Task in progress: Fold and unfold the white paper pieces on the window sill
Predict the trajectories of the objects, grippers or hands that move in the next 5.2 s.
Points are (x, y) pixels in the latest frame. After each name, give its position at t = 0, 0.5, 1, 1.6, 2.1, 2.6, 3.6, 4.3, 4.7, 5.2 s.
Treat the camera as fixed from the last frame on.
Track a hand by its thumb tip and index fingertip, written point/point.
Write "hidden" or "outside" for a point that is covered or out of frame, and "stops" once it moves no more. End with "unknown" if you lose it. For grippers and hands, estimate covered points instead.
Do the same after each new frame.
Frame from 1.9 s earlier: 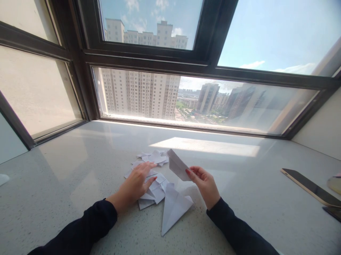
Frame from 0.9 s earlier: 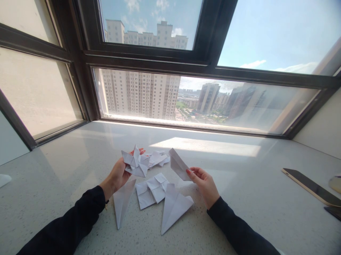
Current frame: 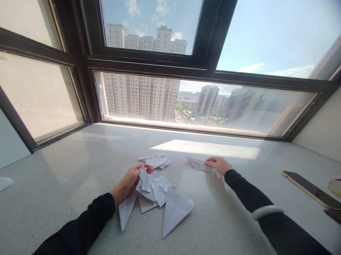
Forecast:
white paper boat: (199, 165) (175, 172) (177, 181) (179, 177) (180, 180) (187, 177) (194, 168) (204, 159) stops
white paper boat: (156, 161) (156, 161) (156, 160) (152, 144) (175, 172) hidden hidden hidden hidden hidden
left hand: (149, 169)/(152, 168) (144, 158)/(146, 156) (155, 160)/(152, 159) (145, 150)/(147, 141) (162, 176)/(170, 171) (177, 177)/(181, 173) (171, 174)/(177, 167) (158, 185)/(165, 181) (156, 181)/(160, 178) (144, 166)/(147, 161)
right hand: (205, 164)/(207, 164) (184, 171)/(183, 170) (184, 181)/(183, 180) (186, 176)/(185, 176) (185, 178)/(185, 176) (188, 175)/(188, 172) (199, 167)/(200, 169) (209, 159)/(209, 157) (202, 158)/(201, 155) (173, 195)/(178, 191)

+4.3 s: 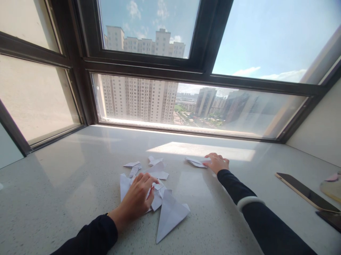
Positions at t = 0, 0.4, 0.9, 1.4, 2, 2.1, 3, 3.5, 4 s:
large white paper airplane: (170, 215) (170, 215) (170, 213) (174, 189) (177, 184) (176, 186) (172, 185) (175, 179) (169, 195)
white paper airplane: (157, 171) (157, 171) (157, 171) (157, 171) (162, 164) (164, 172) hidden hidden hidden
white paper airplane: (124, 186) (124, 186) (124, 186) (124, 186) (124, 186) (124, 186) (124, 186) (125, 189) (157, 179)
left hand: (152, 189)/(160, 185) (150, 185)/(155, 182) (139, 170)/(142, 164) (146, 172)/(146, 167) (160, 173)/(158, 168) (162, 178)/(164, 177) (166, 190)/(169, 180) (133, 183)/(124, 187) (155, 175)/(156, 172)
right hand: (205, 162)/(204, 160) (197, 161)/(197, 158) (167, 199)/(173, 195) (179, 180)/(182, 187) (184, 182)/(184, 178) (184, 184)/(183, 179) (178, 184)/(176, 183) (182, 179)/(179, 179) (174, 194)/(175, 196)

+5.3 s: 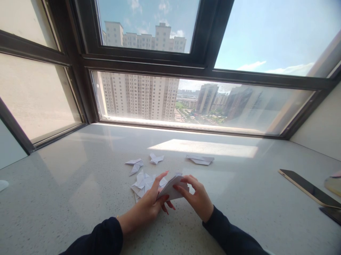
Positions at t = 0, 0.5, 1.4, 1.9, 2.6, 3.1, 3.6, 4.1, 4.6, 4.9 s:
large white paper airplane: (173, 188) (202, 170) (207, 173) (206, 170) stops
folded white paper square: (161, 197) (161, 197) (161, 197) (159, 192) (169, 180) (171, 177) (172, 176) (165, 188) stops
folded white paper square: (144, 204) (144, 204) (144, 204) (144, 204) (144, 204) (144, 204) (152, 190) (159, 186) hidden hidden
folded white paper square: (142, 187) (142, 187) (142, 187) (142, 187) (143, 174) (141, 173) stops
left hand: (171, 197)/(168, 175) (169, 196)/(171, 195) (160, 183)/(165, 183) (146, 170)/(149, 165) (147, 174)/(150, 166) (151, 180)/(148, 174) (157, 197)/(149, 185) (157, 174)/(164, 180) (159, 178)/(166, 178) (164, 188)/(168, 181)
right hand: (176, 186)/(176, 185) (205, 168)/(208, 174) (212, 169)/(220, 162) (166, 188)/(170, 182) (176, 179)/(179, 180) (178, 178)/(182, 180) (180, 176)/(184, 178) (173, 184)/(174, 185) stops

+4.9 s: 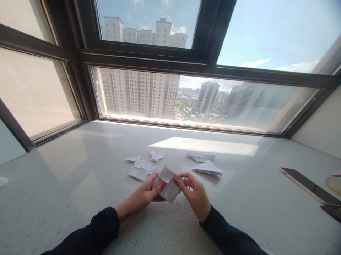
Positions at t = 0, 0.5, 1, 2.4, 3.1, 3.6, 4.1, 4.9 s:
folded white paper square: (168, 184) (169, 182) (171, 181) (171, 182) (170, 187) (168, 186) (170, 187) (219, 187)
folded white paper square: (140, 169) (140, 169) (140, 169) (153, 159) (168, 182) hidden hidden hidden
left hand: (166, 186)/(169, 178) (166, 185)/(171, 179) (162, 179)/(165, 179) (147, 165)/(149, 162) (163, 188)/(163, 187) (161, 186)/(160, 185) (162, 189)/(166, 178) (145, 167)/(146, 162)
right hand: (176, 181)/(175, 180) (176, 179)/(177, 173) (178, 179)/(176, 182) (178, 179)/(177, 182) (175, 183)/(176, 185) (174, 184)/(174, 182) (174, 184)/(174, 187) (219, 185)/(230, 190)

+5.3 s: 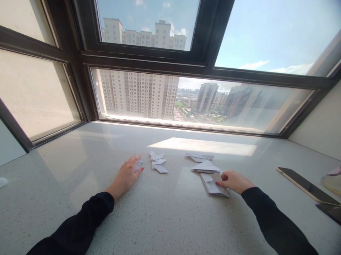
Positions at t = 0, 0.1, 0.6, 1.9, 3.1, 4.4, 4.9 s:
white paper butterfly: (159, 166) (159, 166) (159, 166) (171, 176) (170, 181) (177, 174) (175, 176)
white paper butterfly: (139, 165) (138, 166) hidden (160, 176) (163, 177) hidden hidden
white paper butterfly: (156, 157) (156, 157) (156, 157) (156, 157) (156, 157) (157, 157) (158, 181)
left hand: (142, 168)/(141, 158) (142, 169)/(141, 157) (138, 161)/(141, 153) (156, 177)/(157, 166) (170, 197)/(172, 187) (164, 170)/(163, 162) (160, 180)/(151, 179)
right hand: (216, 183)/(223, 185) (217, 182)/(224, 182) (189, 175)/(191, 176) (175, 181)/(171, 184) (170, 189)/(174, 177) (178, 178)/(178, 182) (177, 180)/(176, 182)

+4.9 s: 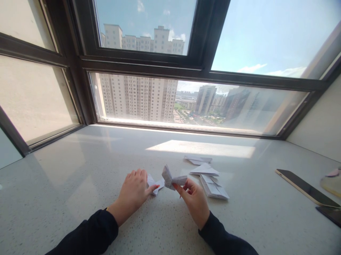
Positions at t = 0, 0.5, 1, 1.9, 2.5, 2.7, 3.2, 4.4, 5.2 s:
white paper butterfly: (173, 179) (172, 180) (169, 184) (165, 190) (167, 191) (166, 191) (165, 192) (220, 209) (211, 210)
white paper butterfly: (156, 185) (158, 181) (164, 184) hidden hidden hidden hidden hidden hidden
left hand: (158, 184)/(149, 182) (161, 187)/(155, 187) (167, 198)/(164, 188) (162, 192)/(163, 190) (160, 197)/(166, 194) (161, 197)/(165, 194) (161, 197)/(164, 195) (163, 192)/(166, 188) (162, 192)/(166, 190)
right hand: (175, 184)/(174, 185) (173, 186)/(173, 189) (170, 189)/(168, 188) (167, 193)/(170, 190) (167, 195)/(168, 185) (169, 192)/(166, 190) (170, 193)/(167, 188) (222, 204)/(216, 195) (202, 194)/(193, 188)

